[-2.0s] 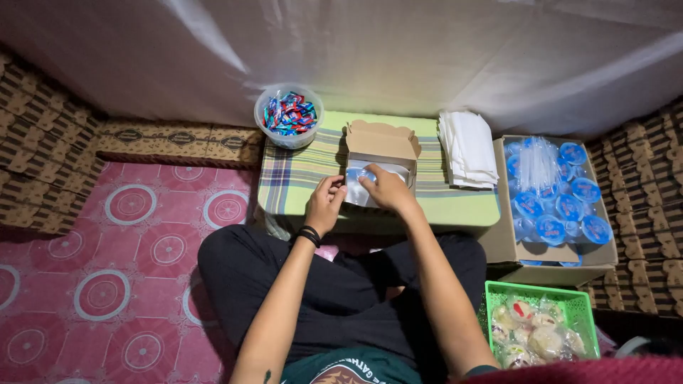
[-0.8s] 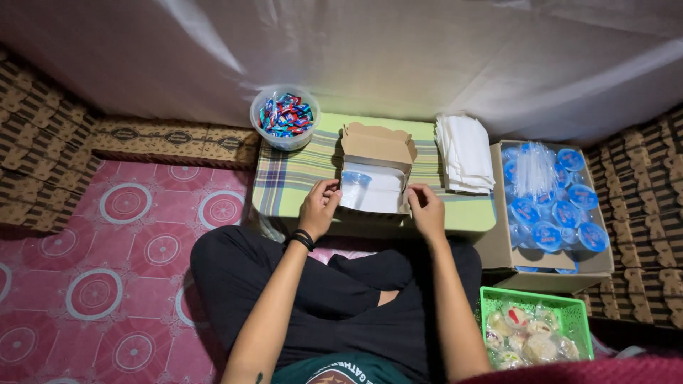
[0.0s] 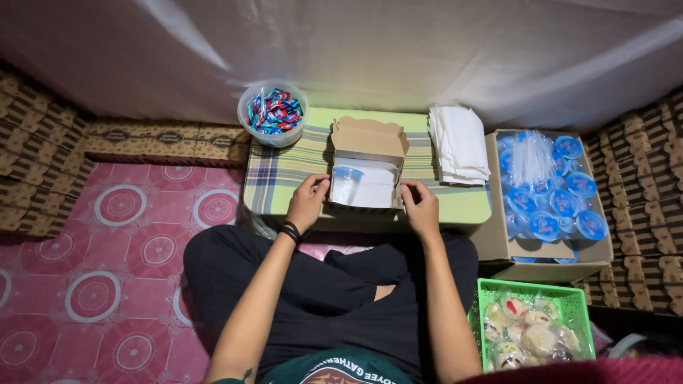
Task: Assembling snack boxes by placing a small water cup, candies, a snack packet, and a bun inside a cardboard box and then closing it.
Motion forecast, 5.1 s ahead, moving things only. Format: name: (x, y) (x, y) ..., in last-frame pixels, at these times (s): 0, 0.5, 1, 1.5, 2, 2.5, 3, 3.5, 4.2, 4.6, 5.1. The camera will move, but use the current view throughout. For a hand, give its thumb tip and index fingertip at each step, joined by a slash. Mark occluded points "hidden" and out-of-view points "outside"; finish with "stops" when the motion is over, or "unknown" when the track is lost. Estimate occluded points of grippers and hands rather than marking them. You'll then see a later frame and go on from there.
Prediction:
thin clear wrapped straw: hidden hidden hidden (540, 171) (529, 141) (386, 162) (369, 159) (366, 162) (362, 161) hidden hidden
left hand: (327, 183)/(329, 179) (328, 185)/(331, 178) (327, 186)/(329, 178) (326, 186)/(329, 179) (326, 186)/(328, 178) (328, 189)/(330, 182) (326, 189)/(329, 183) (326, 190)/(328, 183) (325, 189)/(328, 182) (329, 183)/(329, 180) (317, 162)/(320, 157)
right hand: (403, 188)/(401, 185) (404, 187)/(403, 182) (547, 194)/(551, 191) (542, 186)/(539, 186) (530, 167)/(535, 166) (416, 176)/(413, 169) (398, 163)/(395, 159) (383, 177)/(382, 181) (384, 174)/(384, 173) (401, 177)/(406, 169) (403, 179)/(402, 174)

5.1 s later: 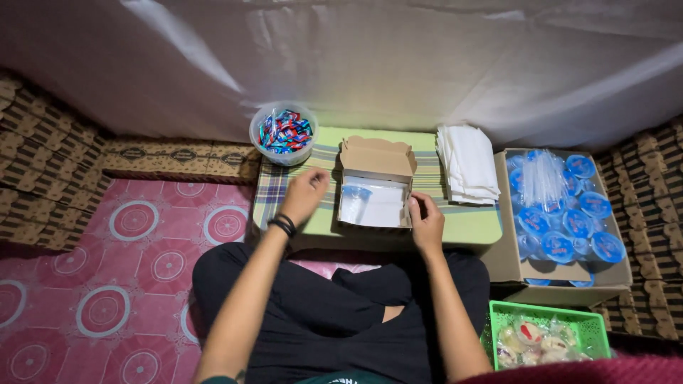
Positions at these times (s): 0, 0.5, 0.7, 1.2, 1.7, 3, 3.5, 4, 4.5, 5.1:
small blue wrapped candy: hidden hidden hidden (286, 113) (346, 152) (370, 183) (366, 178) (367, 179) (362, 185) (356, 185)
left hand: (326, 181)/(330, 177) (310, 130)/(302, 122) (307, 122)/(302, 122) (292, 114)/(292, 115) (335, 160)/(335, 157) (361, 189)/(357, 166) (355, 184)/(350, 172) (355, 181)/(353, 175) (347, 189)/(355, 183) (341, 203)/(342, 177)
right hand: (412, 200)/(410, 194) (413, 200)/(412, 195) (413, 201)/(412, 196) (412, 201)/(410, 197) (416, 195)/(416, 189) (379, 191)/(378, 180) (379, 183)/(384, 177) (373, 185)/(380, 178) (374, 176)/(371, 196) (366, 171)/(369, 195)

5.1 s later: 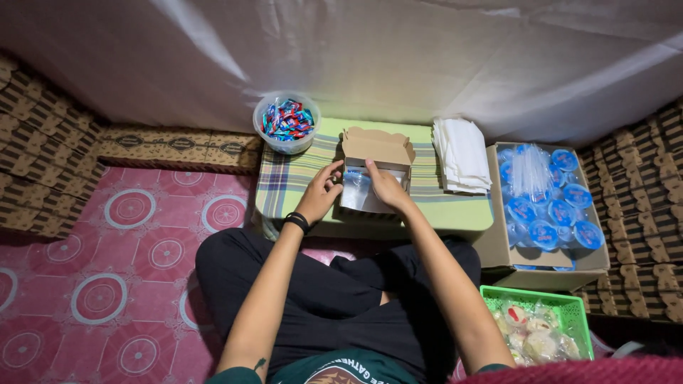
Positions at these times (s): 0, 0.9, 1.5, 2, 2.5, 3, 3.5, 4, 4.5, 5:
wrapped white bun with green topping: hidden hidden hidden hidden hidden hidden (590, 311) (519, 227) (391, 195) (374, 191)
left hand: (341, 187)/(342, 163) (342, 188)/(340, 182) (340, 189)/(339, 184) (338, 189)/(338, 182) (340, 187)/(341, 180) (345, 187)/(345, 181) (346, 185)/(346, 179) (342, 181)/(342, 175) (398, 210)/(398, 181) (354, 172)/(373, 175)
right hand: (366, 156)/(367, 181) (414, 186)/(413, 181) (406, 181)/(410, 173) (408, 191)/(410, 184) (504, 229)/(503, 226) (546, 310)/(559, 308) (573, 301)/(607, 309) (529, 232)/(529, 216) (410, 185)/(407, 188) (397, 173)/(387, 186)

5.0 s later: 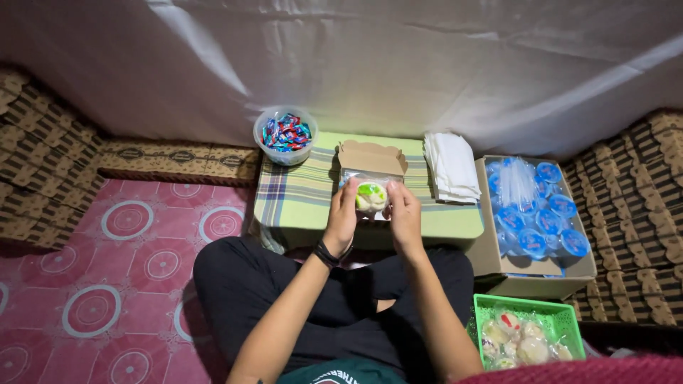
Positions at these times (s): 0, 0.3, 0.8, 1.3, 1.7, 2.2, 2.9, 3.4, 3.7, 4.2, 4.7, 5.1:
wrapped white bun with green topping: (370, 197) (370, 200) (371, 192) (385, 187) (385, 190) (377, 196) (374, 215) stops
left hand: (352, 179)/(370, 182) (352, 181)/(370, 183) (349, 180)/(361, 172) (372, 203)/(375, 167) (375, 205)/(376, 170) (365, 208)/(371, 185) (358, 212)/(375, 194) (363, 209)/(374, 207) (362, 206)/(376, 203) (351, 199)/(353, 186) (347, 199)/(346, 180) (345, 203)/(341, 176)
right hand: (392, 181)/(383, 193) (395, 183)/(385, 185) (393, 191)/(387, 174) (386, 209)/(400, 174) (389, 209)/(401, 175) (385, 213)/(387, 186) (386, 224)/(387, 208) (382, 219)/(393, 213) (394, 213)/(392, 207) (413, 198)/(411, 196) (405, 201)/(402, 202) (435, 220)/(432, 214)

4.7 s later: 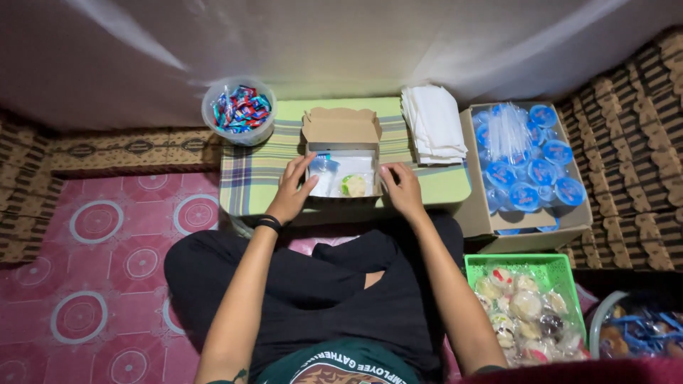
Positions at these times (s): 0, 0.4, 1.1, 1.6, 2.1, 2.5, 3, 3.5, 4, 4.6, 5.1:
blue Susu Vanila snack packet: hidden hidden outside outside (598, 253) (385, 206) (365, 204) (355, 173) (338, 144) (360, 153) (357, 160)
left hand: (317, 175)/(316, 153) (317, 180)/(310, 150) (318, 181)/(312, 155) (322, 180)/(316, 155) (314, 178)/(312, 152) (367, 207)/(358, 184) (340, 194)/(339, 196) (326, 166)/(327, 163) (326, 150)/(323, 143) (338, 152)/(334, 147) (340, 163)/(337, 148)
right hand: (383, 169)/(380, 170) (416, 187)/(412, 181) (647, 356)/outside outside (628, 280)/(631, 270) (411, 196)/(399, 189) (396, 196)/(398, 196) (380, 187)/(383, 175) (386, 159)/(389, 148) (384, 151)/(385, 144) (380, 160)/(381, 149)

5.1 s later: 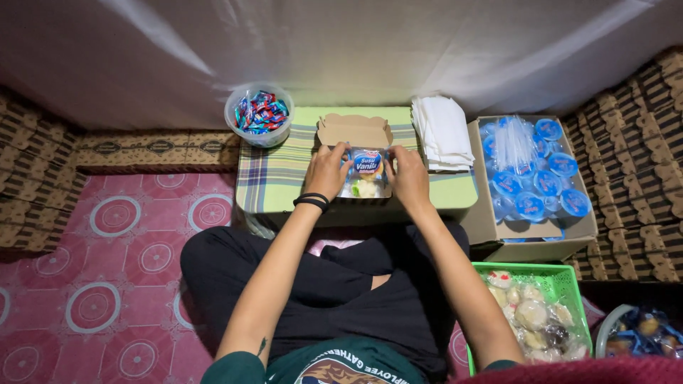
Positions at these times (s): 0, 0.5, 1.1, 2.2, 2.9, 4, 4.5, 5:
left hand: (350, 166)/(348, 151) (356, 177)/(360, 159) (355, 177)/(357, 162) (355, 177)/(357, 162) (327, 137)/(317, 133) (318, 190)/(325, 169) (316, 195)/(329, 176) (336, 200)/(331, 182)
right hand: (388, 163)/(390, 153) (380, 175)/(376, 159) (380, 180)/(376, 162) (378, 178)/(376, 161) (392, 140)/(399, 136) (393, 191)/(386, 167) (385, 199)/(386, 173) (389, 200)/(386, 176)

